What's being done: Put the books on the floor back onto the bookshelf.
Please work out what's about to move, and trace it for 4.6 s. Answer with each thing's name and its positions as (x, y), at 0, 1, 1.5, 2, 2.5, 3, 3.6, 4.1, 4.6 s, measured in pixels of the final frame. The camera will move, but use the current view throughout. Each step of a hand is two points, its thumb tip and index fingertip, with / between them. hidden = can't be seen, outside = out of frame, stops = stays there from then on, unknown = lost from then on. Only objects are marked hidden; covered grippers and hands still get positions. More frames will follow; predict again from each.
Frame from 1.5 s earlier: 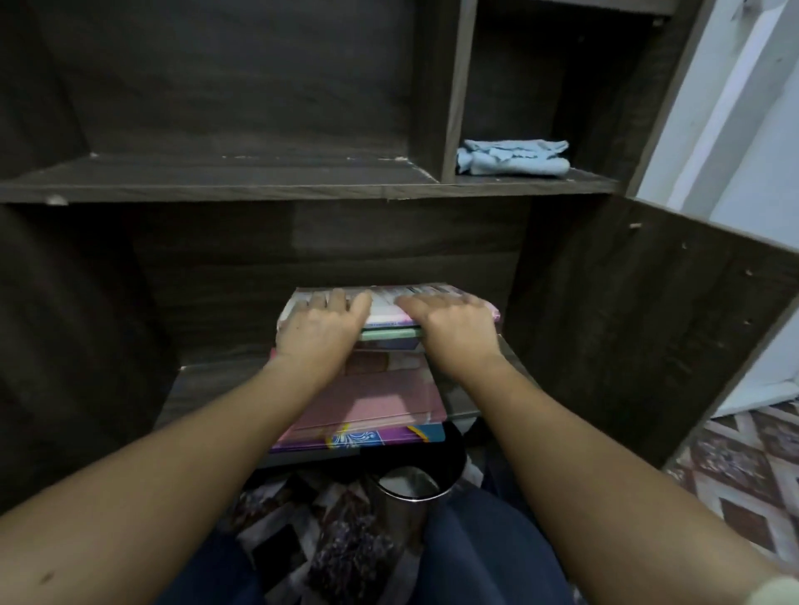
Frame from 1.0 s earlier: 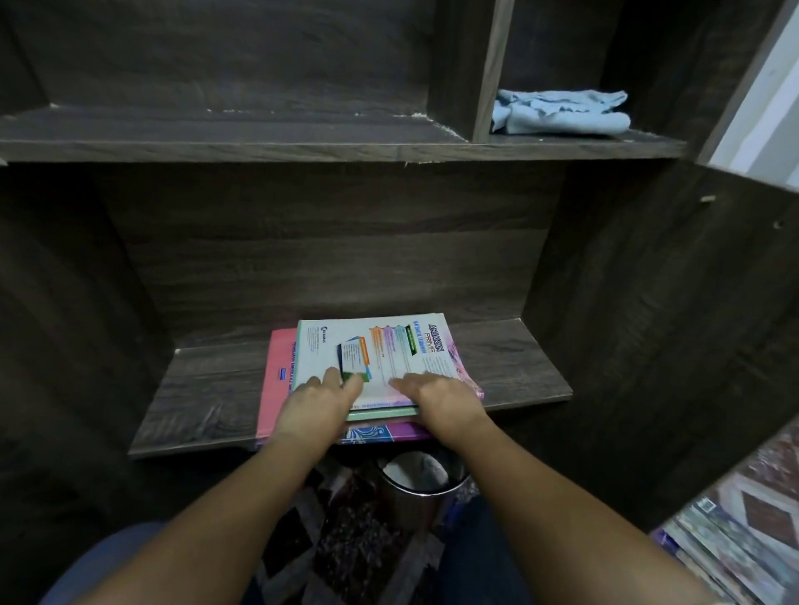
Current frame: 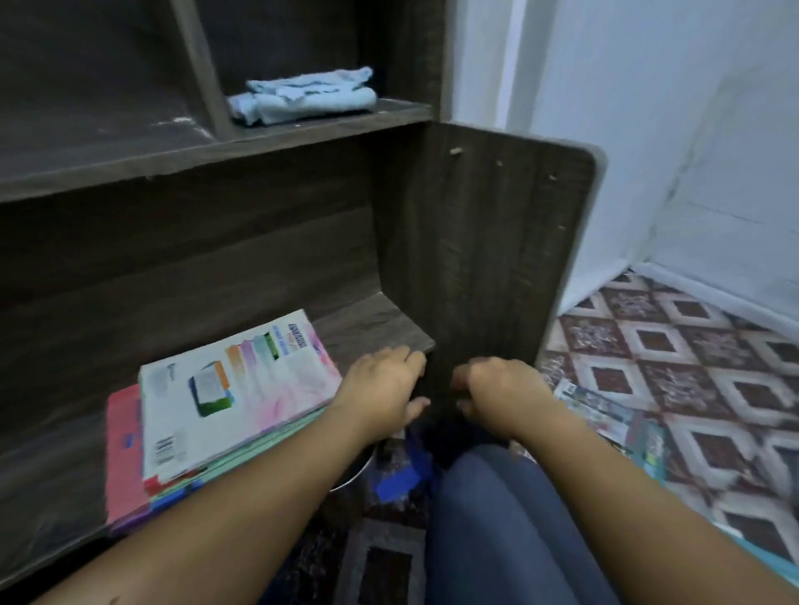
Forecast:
small books with comic-picture cover: (599, 412) (599, 412) (599, 412) (596, 410) (595, 413) (601, 415) (595, 439) stops
blue glossy book: hidden (599, 447) (599, 447) (599, 447) (599, 447) (599, 447) (557, 413) (556, 407) (597, 446)
left hand: (432, 392)/(421, 364) (610, 419)/(608, 404) (591, 450)/(595, 429) (565, 451)/(573, 434) (562, 440)/(566, 423) (568, 434)/(576, 411) (565, 441)/(574, 445) (561, 444)/(574, 434) (571, 433)/(583, 423)
right hand: (456, 393)/(452, 381) (678, 457)/(672, 440) (641, 475)/(639, 440) (600, 466)/(610, 425) (603, 449)/(611, 421) (632, 456)/(617, 428) (594, 477)/(606, 450) (597, 457)/(591, 429) (617, 453)/(611, 442)

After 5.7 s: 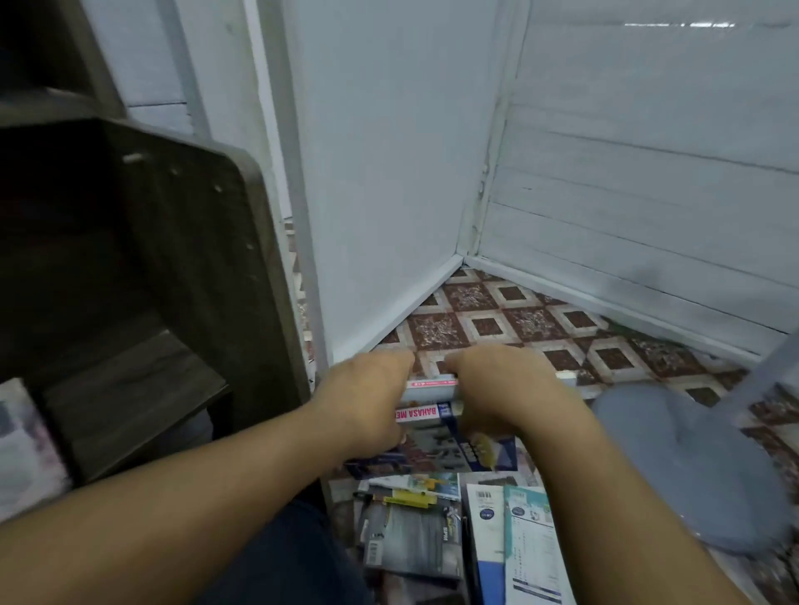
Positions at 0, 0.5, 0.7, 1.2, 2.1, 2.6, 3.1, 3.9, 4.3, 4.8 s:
small books with comic-picture cover: (431, 384) (174, 366) (17, 375) outside outside outside hidden hidden hidden hidden
blue glossy book: (431, 437) (8, 537) outside outside outside hidden hidden hidden hidden hidden
small purple and white book: (447, 393) (447, 393) (447, 393) (447, 393) (447, 393) (447, 393) (447, 393) (447, 393) (442, 376) (452, 377)
left hand: (407, 421)/(413, 381) (40, 474)/(24, 401) outside outside (17, 506)/outside (352, 472)/(339, 458) (415, 442)/(415, 422) (408, 450)/(410, 438) (403, 447)/(403, 434) (399, 440)/(409, 433)
right hand: (452, 414)/(445, 381) (126, 446)/(94, 390) outside outside (85, 443)/(89, 398) (444, 430)/(427, 423) (490, 449)/(480, 436) (442, 463)/(438, 439) (436, 451)/(435, 441) (445, 457)/(442, 437)

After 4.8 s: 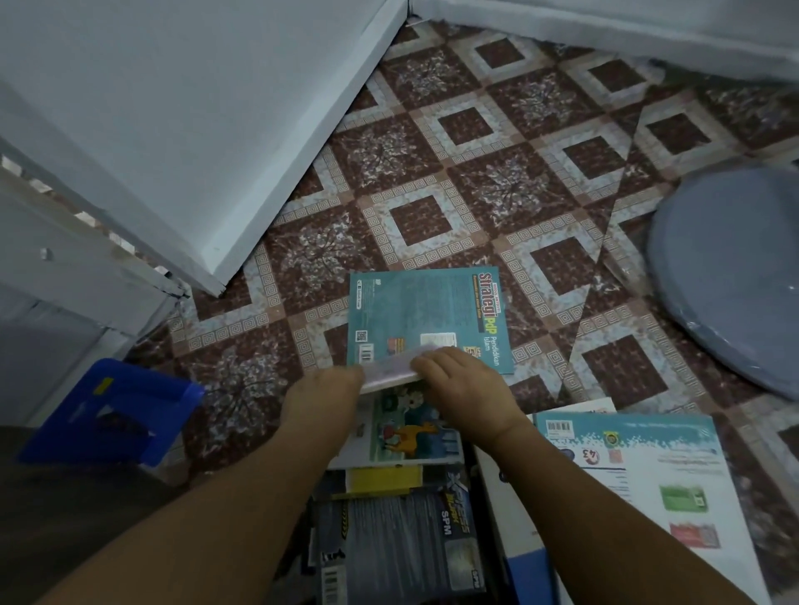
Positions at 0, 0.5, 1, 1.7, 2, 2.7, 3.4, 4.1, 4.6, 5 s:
small purple and white book: (390, 369) (384, 347) (368, 313) (377, 361) (365, 356) (362, 368) (385, 402) (376, 578) (370, 548) (374, 579)
teal Strategi book: (428, 318) (431, 311) (436, 303) (429, 338) (409, 332) (406, 339) (389, 414) (419, 496) (419, 465) (388, 495)
book with orange cartoon animal: (397, 428) (397, 428) (397, 428) (390, 407) (373, 407) hidden hidden hidden hidden hidden
yellow and black book: (385, 479) (385, 479) (385, 479) (385, 479) (385, 479) (372, 431) (388, 426) outside outside outside
left hand: (340, 388)/(358, 366) (329, 361)/(342, 339) (312, 342)/(326, 310) (357, 396)/(370, 376) (331, 403)/(345, 386) (328, 420)/(346, 398) (349, 421)/(348, 381) outside (323, 603)/(336, 530) (298, 585)/(309, 502)
right hand: (427, 393)/(418, 364) (470, 367)/(452, 322) (465, 362)/(460, 342) (440, 422)/(430, 390) (398, 401)/(394, 372) (405, 410)/(394, 379) (427, 422)/(410, 392) outside/(429, 586) (443, 585)/(425, 524) (422, 589)/(407, 515)

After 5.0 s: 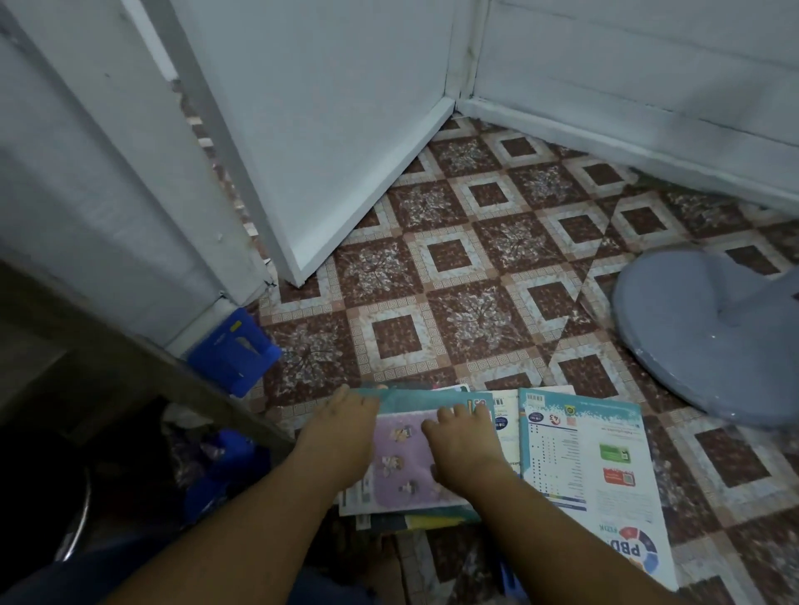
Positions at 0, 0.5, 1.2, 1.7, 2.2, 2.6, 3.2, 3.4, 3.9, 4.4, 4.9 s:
left hand: (373, 428)/(381, 389) (274, 457)/(268, 441) unknown
right hand: (439, 455)/(432, 417) (346, 419)/(349, 396) unknown

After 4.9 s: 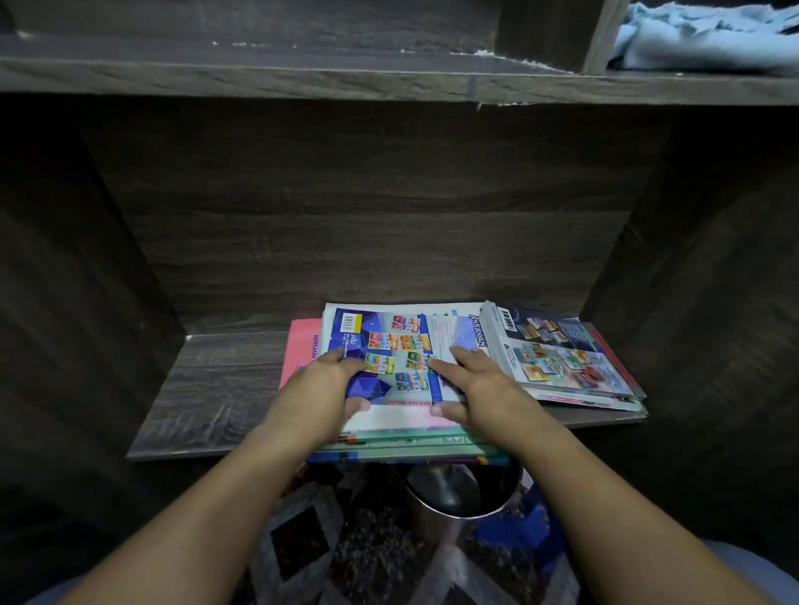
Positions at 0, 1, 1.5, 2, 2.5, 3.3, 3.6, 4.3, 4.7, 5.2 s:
white-backed workbook bundled with teal OMG 6.0 book: (399, 417) (399, 417) (399, 417) (399, 417) (399, 417) (408, 360) (404, 356) (359, 354) (325, 349) (276, 302)
blue glossy book: (402, 355) (421, 336) (487, 289) (539, 331) (550, 337) (561, 345) stops
left hand: (369, 401)/(367, 355) (372, 374)/(375, 363) (426, 351)/(428, 335) (484, 361)/(496, 343) (447, 356)/(449, 319) (437, 433)/(428, 371) (417, 420)/(403, 393) (394, 389)/(396, 347) (366, 363)/(363, 338) (274, 333)/(232, 253)
right hand: (430, 405)/(428, 352) (476, 350)/(456, 338) (548, 322)/(534, 294) (542, 366)/(529, 322) (580, 370)/(555, 327) (483, 404)/(477, 361) (461, 398)/(474, 358) (461, 360)/(436, 331) (428, 354)/(424, 311) (356, 409)/(352, 389)

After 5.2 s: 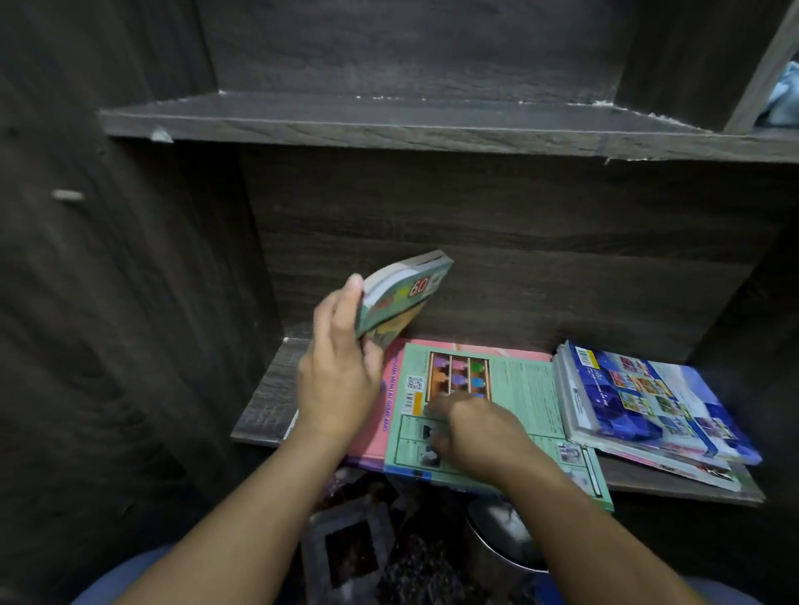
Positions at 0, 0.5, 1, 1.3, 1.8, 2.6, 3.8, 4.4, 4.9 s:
white-backed workbook bundled with teal OMG 6.0 book: (381, 318) (306, 318) (243, 309) (241, 311) (227, 322) stops
green 7.0 workbook: (493, 412) (493, 412) (493, 412) (493, 412) (493, 412) (484, 395) (356, 318) (271, 327) (240, 311)
left hand: (372, 346)/(355, 272) (292, 293)/(261, 263) (212, 299)/(179, 258) (206, 303)/(165, 254) (381, 357)/(348, 291) (424, 427)/(459, 407) (334, 307)/(322, 281) (236, 286)/(222, 275) (299, 336)/(251, 266)
right hand: (433, 430)/(430, 409) (403, 447)/(406, 406) (404, 447)/(405, 405) (408, 448)/(409, 406) (469, 448)/(466, 412) (525, 472)/(513, 412) (460, 456)/(445, 414) (453, 462)/(435, 426) (453, 463)/(439, 428)

